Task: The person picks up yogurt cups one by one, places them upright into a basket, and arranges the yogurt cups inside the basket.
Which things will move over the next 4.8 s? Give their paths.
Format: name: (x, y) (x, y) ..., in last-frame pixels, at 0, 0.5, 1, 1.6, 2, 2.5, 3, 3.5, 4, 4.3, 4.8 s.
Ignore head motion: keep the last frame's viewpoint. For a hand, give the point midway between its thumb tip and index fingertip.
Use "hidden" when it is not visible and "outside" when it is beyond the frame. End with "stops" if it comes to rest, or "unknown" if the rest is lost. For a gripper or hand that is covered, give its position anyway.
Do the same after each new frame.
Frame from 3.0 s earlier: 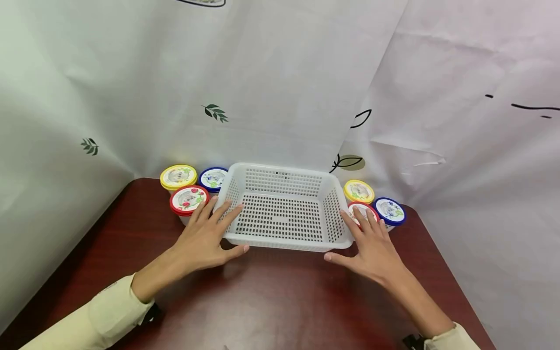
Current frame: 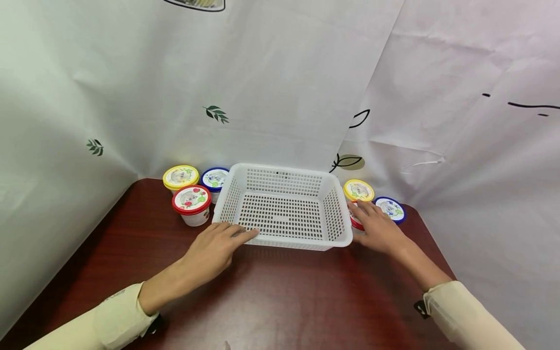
yogurt cup with red lid: (360, 218) (360, 218) (360, 218) (362, 223) (361, 224) (361, 224) (365, 224) (368, 223) (371, 223) (373, 221) (374, 215)
right hand: (345, 220) (346, 224) (349, 224) (349, 224) (348, 224) (349, 225) (353, 224) (358, 223) (362, 222) (362, 221) (364, 214)

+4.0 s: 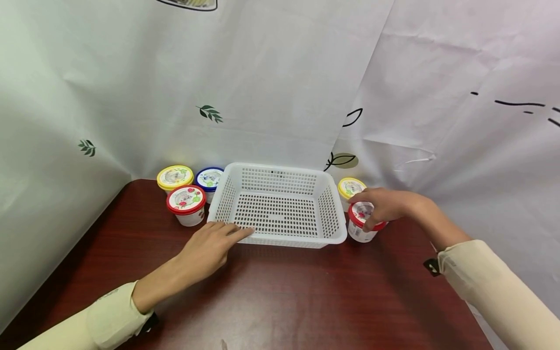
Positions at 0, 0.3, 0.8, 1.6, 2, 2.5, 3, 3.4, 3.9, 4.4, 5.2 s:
yogurt cup with red lid: (365, 220) (366, 218) (367, 212) (365, 201) (360, 198) (351, 196) (344, 194) (336, 195) (328, 199) (318, 209) (313, 219)
right hand: (356, 219) (356, 218) (358, 212) (357, 199) (352, 196) (343, 195) (334, 193) (328, 193) (318, 198) (308, 208) (304, 221)

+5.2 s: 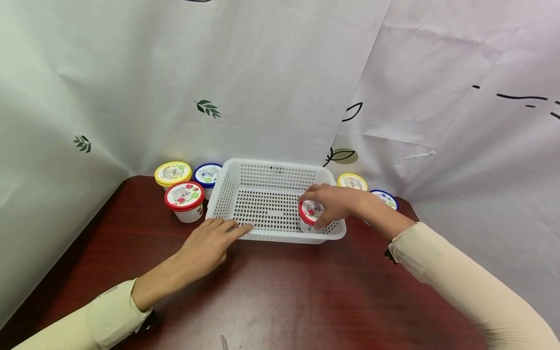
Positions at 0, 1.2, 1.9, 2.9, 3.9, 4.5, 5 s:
right hand: (303, 217) (301, 220) (301, 220) (312, 214) (326, 205) (332, 204) (339, 203)

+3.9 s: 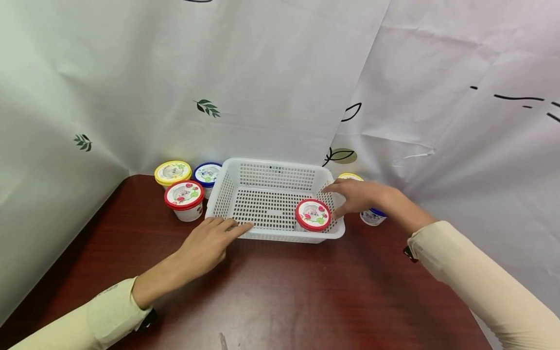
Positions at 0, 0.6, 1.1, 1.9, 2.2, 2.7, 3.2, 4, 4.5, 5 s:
right hand: (324, 205) (331, 203) (337, 202) (348, 206) (351, 207) (359, 207) (363, 209) (366, 208) (369, 207) (372, 206)

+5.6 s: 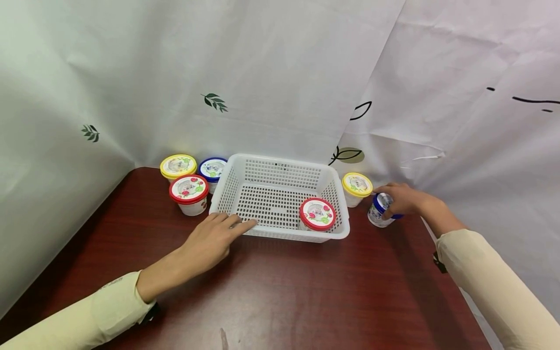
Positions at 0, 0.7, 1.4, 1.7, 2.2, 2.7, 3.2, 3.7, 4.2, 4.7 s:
yogurt cup with blue lid: (383, 210) (384, 209) (387, 212) (388, 211) (384, 208) (377, 209) (374, 206) (369, 201) (368, 198) (367, 192)
right hand: (377, 207) (377, 205) (381, 209) (381, 208) (379, 206) (372, 206) (368, 204) (362, 200) (361, 197) (360, 190)

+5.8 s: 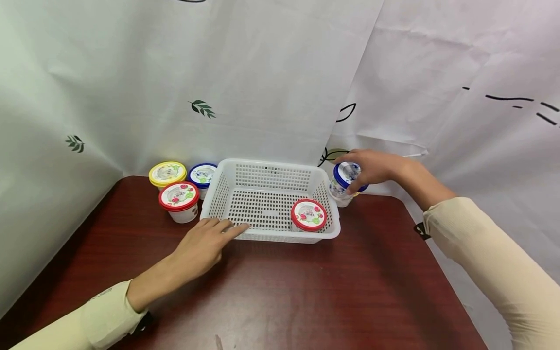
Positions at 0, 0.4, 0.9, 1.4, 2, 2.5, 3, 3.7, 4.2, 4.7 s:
yogurt cup with blue lid: (347, 182) (341, 179) (333, 179) (329, 180) (323, 178) (319, 178) (316, 179) (312, 183) (309, 185) (307, 186)
right hand: (338, 179) (331, 177) (324, 176) (320, 176) (313, 176) (307, 176) (305, 178) (301, 181) (297, 183) (295, 183)

